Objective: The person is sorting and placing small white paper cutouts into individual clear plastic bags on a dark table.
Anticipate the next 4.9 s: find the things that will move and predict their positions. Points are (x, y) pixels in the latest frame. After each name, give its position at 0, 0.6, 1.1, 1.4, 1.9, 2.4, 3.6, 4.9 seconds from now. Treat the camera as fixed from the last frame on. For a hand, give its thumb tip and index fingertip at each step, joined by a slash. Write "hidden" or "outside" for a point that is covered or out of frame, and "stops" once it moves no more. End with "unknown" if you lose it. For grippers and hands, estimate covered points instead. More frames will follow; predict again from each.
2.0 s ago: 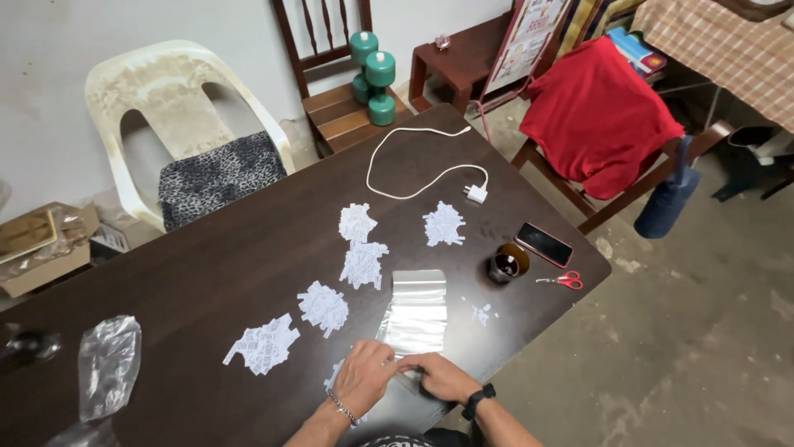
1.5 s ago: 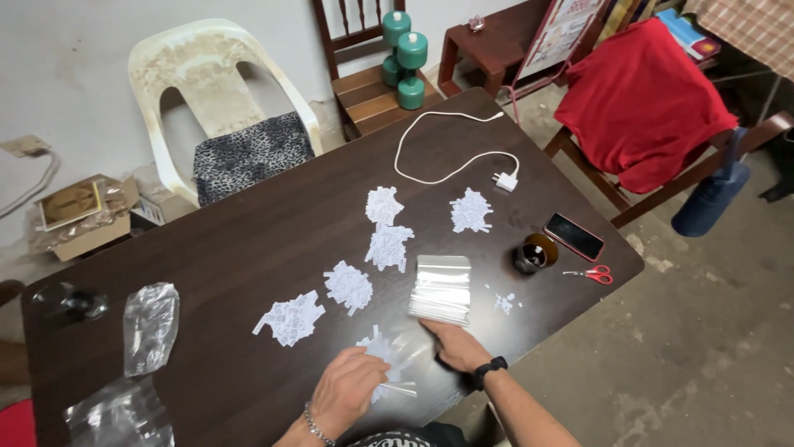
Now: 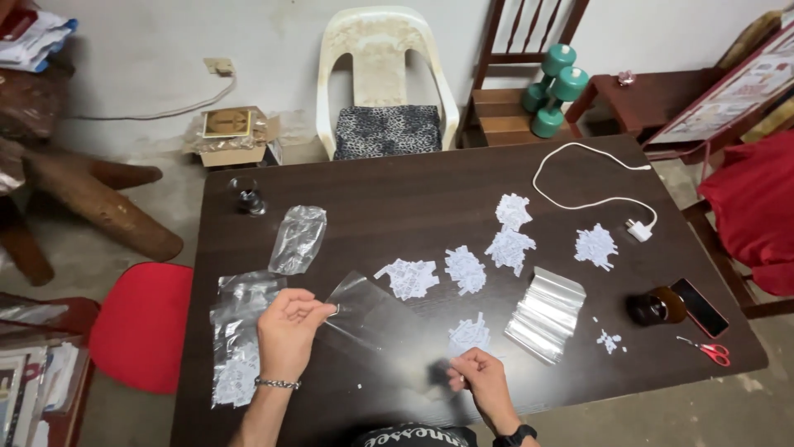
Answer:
clear plastic bag: (380, 327) (359, 344) (356, 341) (407, 363) (430, 363) (520, 323) (447, 307) (583, 367)
pile of white paper cutouts: (411, 277) (411, 277) (411, 277) (411, 277) (411, 277) (411, 277) (351, 341) (350, 332)
left hand: (332, 308)/(316, 305) (285, 316)/(292, 321) (301, 338)/(280, 314) (408, 364)/(391, 372) (425, 346)/(407, 371) (395, 321)/(385, 298) (327, 324)/(325, 307) (314, 340)/(317, 312)
right hand: (451, 360)/(457, 369) (429, 353)/(425, 346) (430, 343)/(426, 350) (418, 357)/(408, 350) (446, 357)/(443, 356) (596, 350)/(585, 352) (509, 316)/(501, 315) (654, 401)/(653, 394)

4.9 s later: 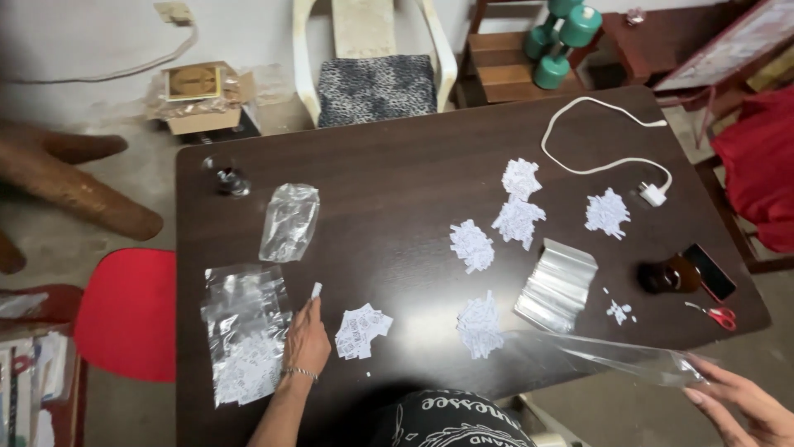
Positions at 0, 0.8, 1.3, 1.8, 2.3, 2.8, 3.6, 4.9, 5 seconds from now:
clear plastic bag: (608, 356) (631, 386) (599, 348) (571, 315) (511, 321) (446, 305) (406, 295) (386, 323) (384, 324)
pile of white paper cutouts: (361, 332) (361, 332) (361, 332) (361, 332) (364, 319) (364, 322) (328, 320) (340, 321) (346, 317)
single white paper strip: (316, 291) (407, 274) (358, 258) (321, 268) stops
left hand: (317, 328)/(317, 298) (395, 303)/(405, 278) (367, 286)/(367, 259) (331, 285)/(316, 268) (357, 330)/(357, 307) (350, 327)/(357, 318) (350, 317)/(336, 311) (373, 289)/(377, 284) (373, 292)/(372, 289)
right hand: (686, 393)/(685, 386) (683, 416)/(682, 415) unknown

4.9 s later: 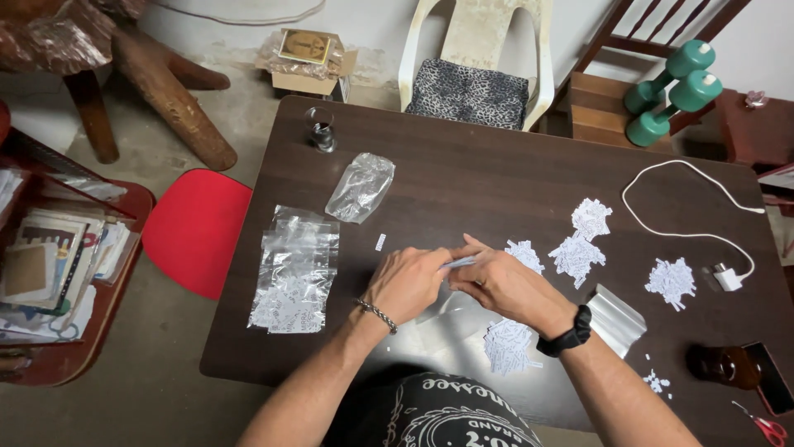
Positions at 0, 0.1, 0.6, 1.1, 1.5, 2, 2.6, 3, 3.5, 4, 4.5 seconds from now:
clear plastic bag: (448, 302) (446, 302) (440, 295) (446, 273) (469, 263) (475, 270) (489, 284) (487, 288) (485, 289) (470, 286) (477, 268)
left hand: (442, 268)/(445, 266) (439, 272)/(437, 270) (424, 267)/(425, 270) (390, 278)/(392, 271) (373, 311)/(375, 306) (406, 311)/(398, 289) (403, 322)/(402, 319) (402, 330)/(405, 328) (398, 329)/(400, 320) (484, 253)/(476, 254) (401, 295)/(400, 282)
right hand: (443, 287)/(454, 291) (444, 288)/(453, 291) (446, 289)/(450, 289) (467, 282)/(472, 282) (486, 275)/(487, 276) (499, 283)/(501, 284) (519, 297)/(518, 300) (517, 301)/(517, 302) (515, 301)/(515, 302) (473, 301)/(477, 303) (495, 279)/(493, 281)

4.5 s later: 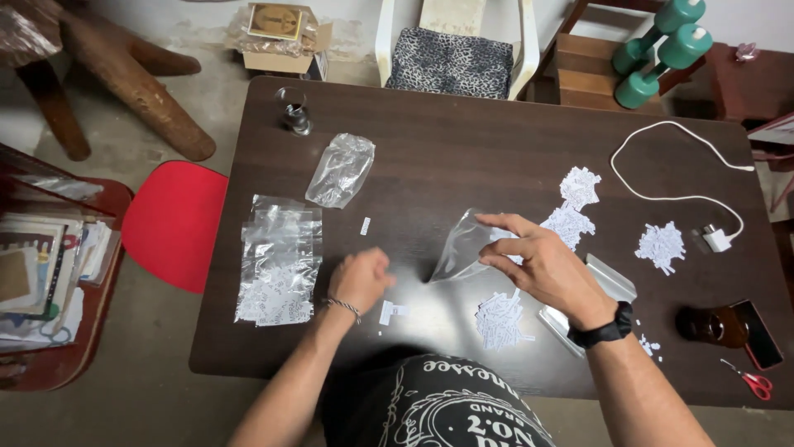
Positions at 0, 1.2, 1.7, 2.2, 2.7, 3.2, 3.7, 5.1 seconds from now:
clear plastic bag: (462, 250) (477, 265) (483, 271) (464, 286) (447, 301) (443, 280) (431, 268) (419, 274)
left hand: (390, 280)/(388, 266) (396, 320)/(396, 319) (389, 354)/(410, 340) (410, 387)/(405, 394) (420, 306)/(398, 292) (418, 271)/(388, 248) (448, 305)/(419, 250) (417, 289)/(419, 298)
right hand: (481, 260)/(479, 262) (501, 277)/(499, 281) (507, 285)/(507, 291) (499, 295)/(500, 300) (471, 319)/(471, 323) (463, 297)/(463, 299) (453, 278)/(455, 277) (427, 301)/(432, 270)

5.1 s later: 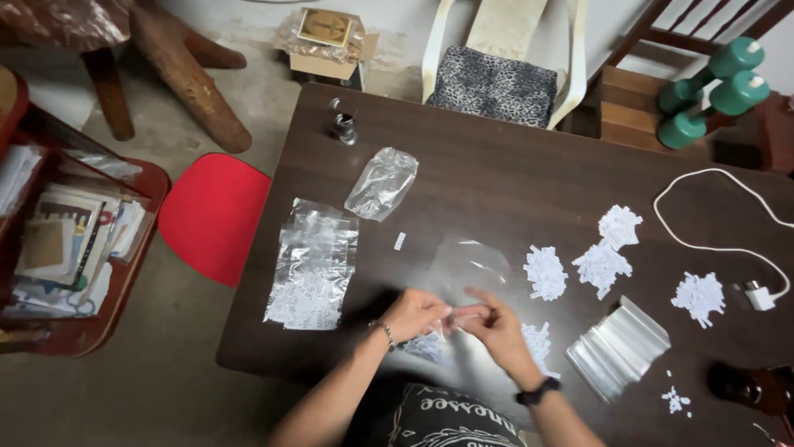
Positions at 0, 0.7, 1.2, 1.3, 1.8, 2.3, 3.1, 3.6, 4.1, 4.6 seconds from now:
clear plastic bag: (454, 296) (436, 297) stops
clear plastic bag: (313, 261) (317, 258) (322, 272) (340, 289) (420, 319) (425, 322) (472, 265) (486, 292) (520, 298) (521, 306)
left hand: (449, 309)/(450, 318) (313, 267)/(312, 267) (330, 301)/(327, 300) (338, 311)/(335, 314) (403, 334)/(404, 337) (399, 245)/(404, 240) (392, 257)/(392, 259) (388, 263)/(389, 259) (380, 262)/(385, 257) (382, 247)/(391, 254)
right hand: (458, 322)/(465, 292) (461, 304)/(470, 287) (354, 285)/(366, 239) (359, 290)/(362, 277) (452, 302)/(450, 301) (449, 325)/(459, 327) (506, 272)/(505, 265) (521, 294)/(521, 292) (533, 311)/(552, 291) (529, 326)/(554, 305)

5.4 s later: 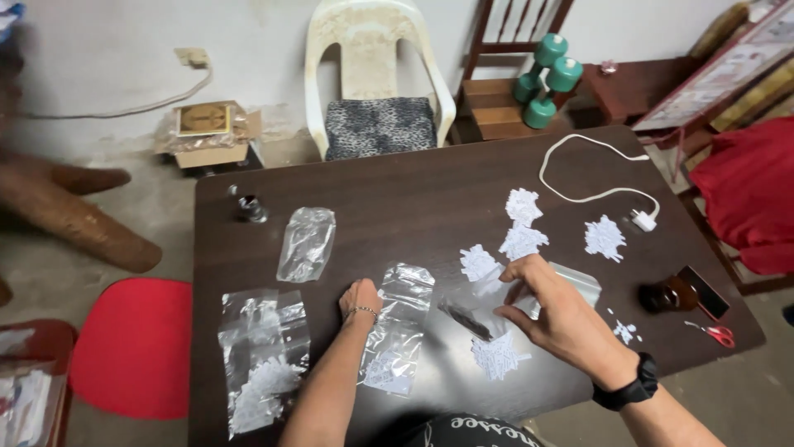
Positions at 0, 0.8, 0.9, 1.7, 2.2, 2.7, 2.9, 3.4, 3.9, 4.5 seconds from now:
clear plastic bag: (398, 329) (398, 329) (398, 329) (398, 329) (398, 329) (398, 329) (393, 331) (359, 363) (291, 354) (281, 337)
pile of white paper cutouts: (387, 374) (387, 374) (387, 374) (387, 374) (387, 374) (387, 374) (389, 374) (365, 378) (289, 425) hidden
single white paper strip: hidden (478, 308) (500, 312) hidden hidden hidden hidden hidden hidden hidden
clear plastic bag: (478, 307) (473, 319) (481, 323) (473, 300) (429, 316) (283, 352) (271, 342) (260, 344) (260, 344) hidden
left hand: (371, 298)/(372, 295) (459, 292)/(474, 297) (474, 296)/(487, 303) (456, 323)/(437, 275) (422, 357)/(425, 362) (298, 394)/(297, 393) (279, 382)/(280, 384) (340, 400)/(290, 345) (300, 416)/(295, 420) (305, 357)/(277, 346)
right hand: (499, 312)/(504, 284) (462, 319)/(461, 281) (458, 321)/(459, 282) (483, 287)/(488, 270) (483, 368)/(467, 247) (436, 239)/(444, 213) (407, 298)/(427, 261) (349, 360)/(359, 353) (322, 271)/(326, 264) (554, 350)/(556, 324)

